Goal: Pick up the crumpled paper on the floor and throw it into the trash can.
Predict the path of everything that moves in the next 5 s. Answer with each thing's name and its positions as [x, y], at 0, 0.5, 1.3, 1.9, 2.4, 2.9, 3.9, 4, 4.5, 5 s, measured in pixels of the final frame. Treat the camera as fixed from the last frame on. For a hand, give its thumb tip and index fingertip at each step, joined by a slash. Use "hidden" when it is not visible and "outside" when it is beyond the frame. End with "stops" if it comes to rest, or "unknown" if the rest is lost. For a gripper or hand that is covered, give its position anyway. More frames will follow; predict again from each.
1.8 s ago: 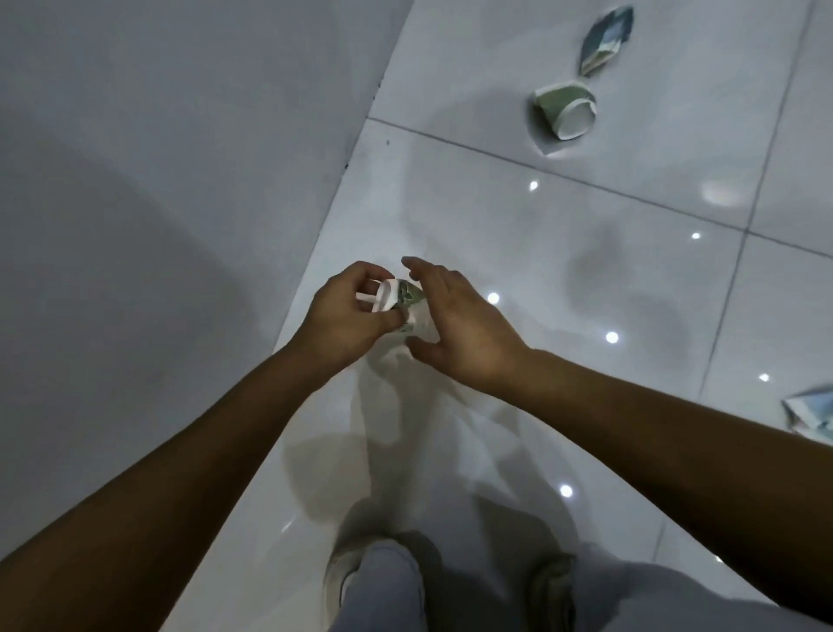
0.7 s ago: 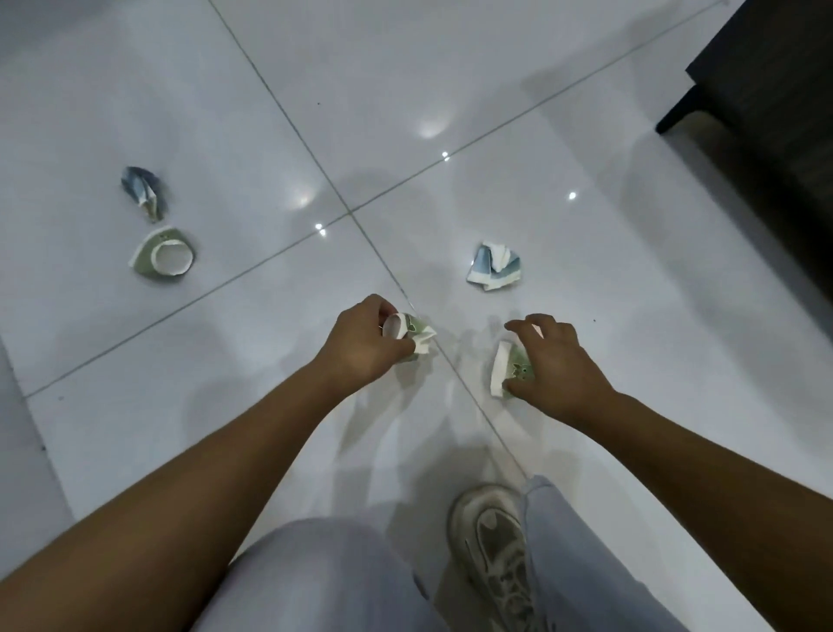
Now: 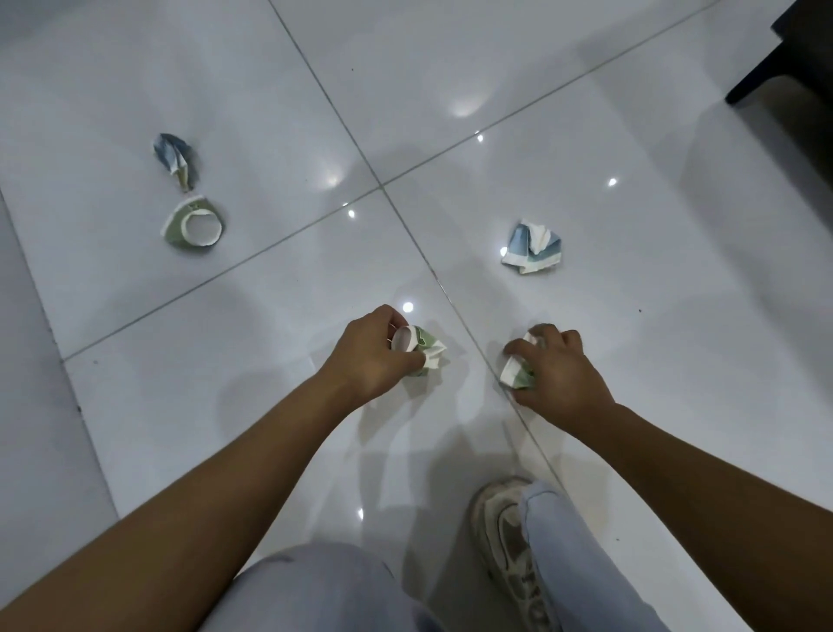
crumpled green and white paper cup: [418, 345] [447, 336] hidden hidden hidden hidden hidden hidden hidden hidden
crumpled green and white paper cup: [521, 365] [693, 349] hidden hidden hidden hidden hidden hidden hidden hidden
left hand: [422, 354]/[410, 331] [459, 342]/[424, 302] unknown
right hand: [511, 390]/[506, 347] [612, 402]/[596, 296] unknown

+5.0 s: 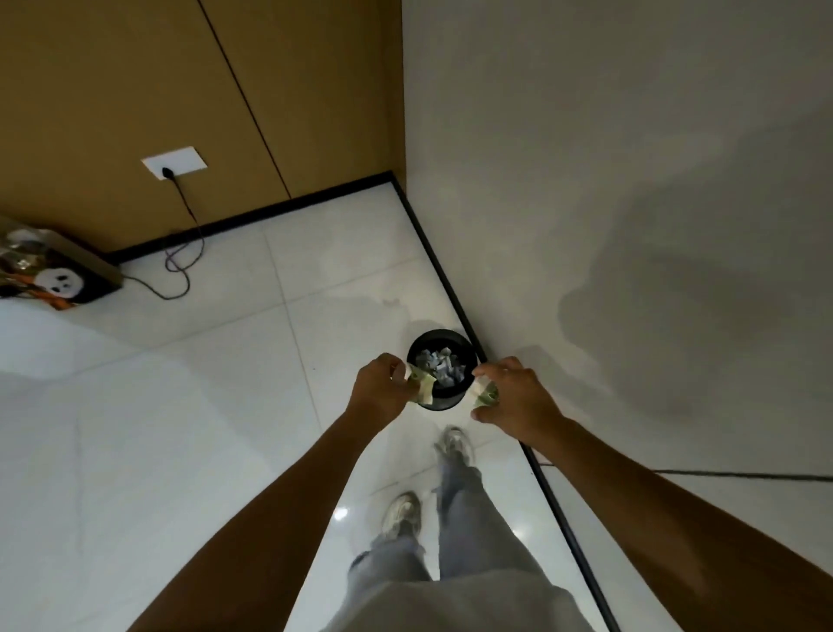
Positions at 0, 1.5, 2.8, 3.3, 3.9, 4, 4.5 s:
crumpled green and white paper cup: [419, 383] [444, 326] hidden hidden hidden hidden hidden
left hand: [415, 378]/[403, 369] [445, 334]/[427, 323] outside unknown
right hand: [472, 411]/[474, 368] [457, 344]/[462, 326] outside unknown

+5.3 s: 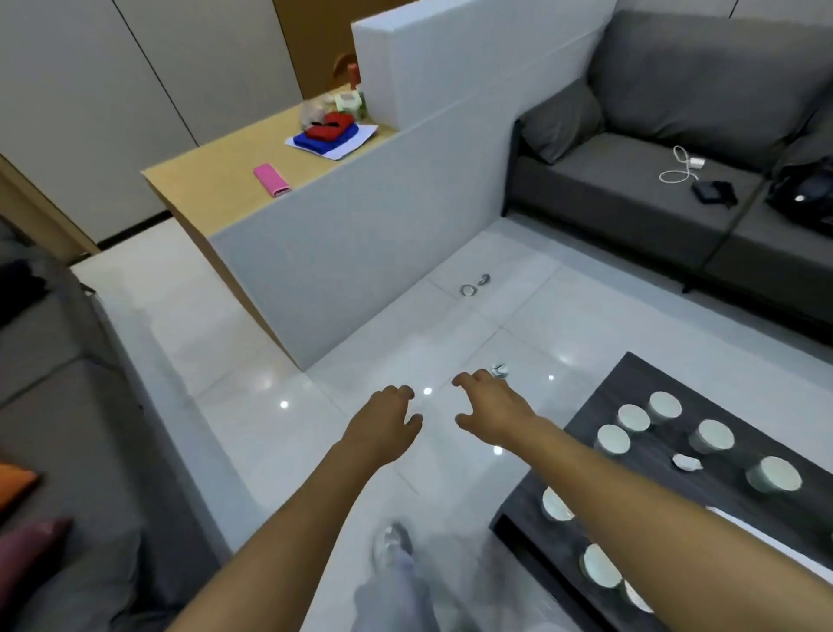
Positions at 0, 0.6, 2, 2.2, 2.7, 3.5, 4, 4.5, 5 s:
crumpled blue and white paper cup: [484, 279] [484, 279] [484, 279] [484, 279] [484, 279] [463, 277] [453, 283] [470, 240] [526, 190]
flattened green paper cup: [469, 291] [469, 291] [469, 291] [469, 291] [469, 291] [469, 291] [464, 292] [491, 244] [540, 187]
left hand: [420, 409]/[411, 388] [436, 223]/[436, 219] [475, 199]/[473, 202] [473, 228]/[472, 231] [468, 273]/[467, 272] [469, 270]/[467, 268] [459, 279]/[455, 276] [474, 234]/[475, 231] [520, 172]/[533, 171]
right hand: [457, 414]/[456, 377] [460, 244]/[467, 231] [504, 196]/[512, 196] [498, 223]/[505, 223] [483, 273]/[489, 267] [461, 275]/[472, 267] [466, 293]/[469, 283] [491, 244]/[498, 236] [533, 185]/[552, 177]

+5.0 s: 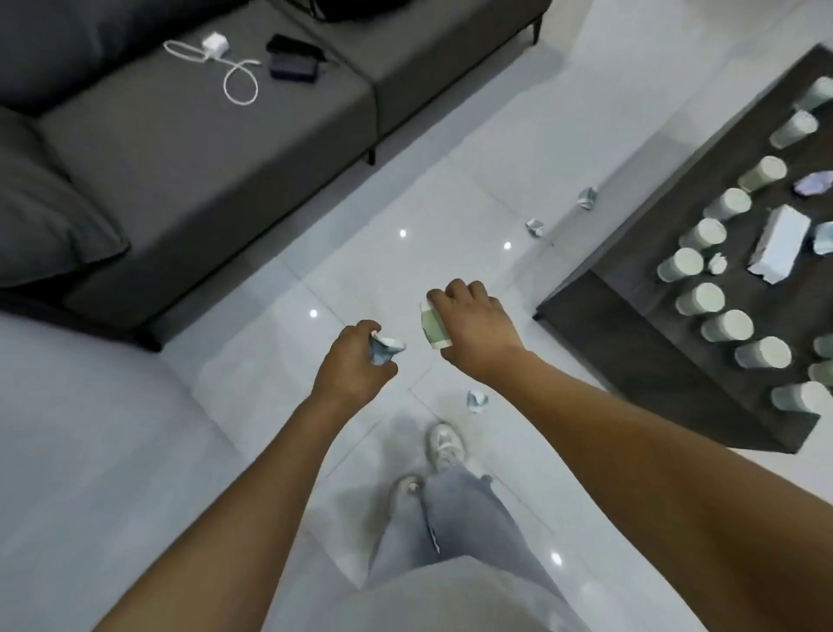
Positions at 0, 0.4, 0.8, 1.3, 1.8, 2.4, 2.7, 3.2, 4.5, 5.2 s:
crumpled blue and white paper cup: [384, 348] [725, 410] outside outside outside outside outside outside outside outside
flattened green paper cup: [435, 326] [802, 433] outside outside outside outside outside outside outside outside
left hand: [392, 362]/[381, 329] [711, 423]/[712, 379] outside outside outside outside outside outside outside outside
right hand: [448, 344]/[435, 299] [790, 462]/[822, 394] outside outside outside outside outside outside outside outside

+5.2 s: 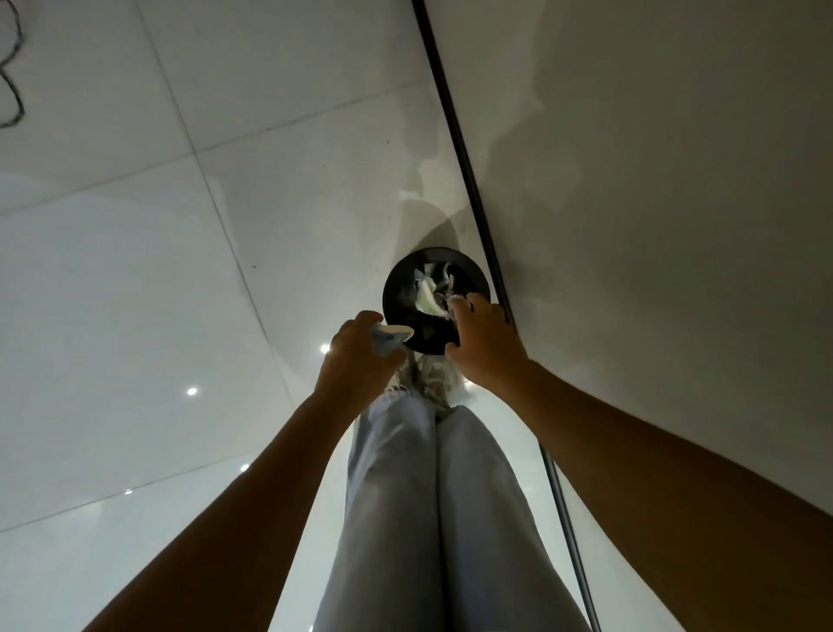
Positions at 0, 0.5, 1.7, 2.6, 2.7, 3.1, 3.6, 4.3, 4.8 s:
crumpled blue and white paper cup: [389, 337] [452, 299] hidden hidden hidden hidden hidden hidden hidden
left hand: [404, 348]/[382, 316] [447, 319]/[430, 298] outside outside outside outside outside outside outside
right hand: [446, 339]/[451, 294] [485, 332]/[490, 299] outside outside outside outside outside outside outside

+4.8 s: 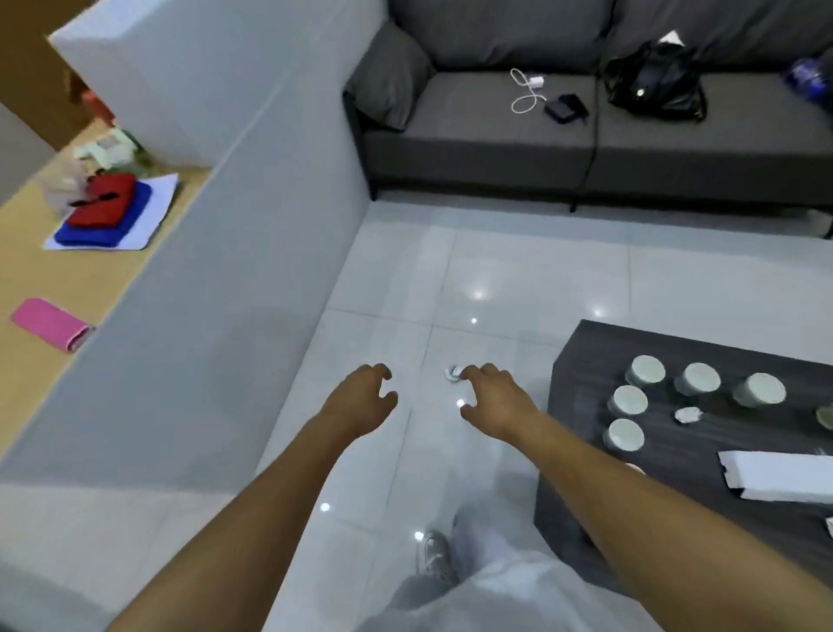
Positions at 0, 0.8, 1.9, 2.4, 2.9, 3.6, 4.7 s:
crumpled blue and white paper cup: [453, 373] [453, 373] [447, 360] [466, 278] [538, 209] [663, 202] [666, 289]
left hand: [395, 388]/[388, 370] [439, 252]/[439, 251] [437, 333]/[440, 331] [468, 282]/[475, 279] [538, 210]/[544, 211] [661, 203]/[666, 207] [665, 291]/[669, 294]
right hand: [464, 402]/[464, 371] [471, 274]/[480, 268] [445, 365]/[450, 355] [456, 284]/[472, 270] [537, 230]/[562, 226] [665, 235]/[689, 243] [631, 326]/[647, 335]

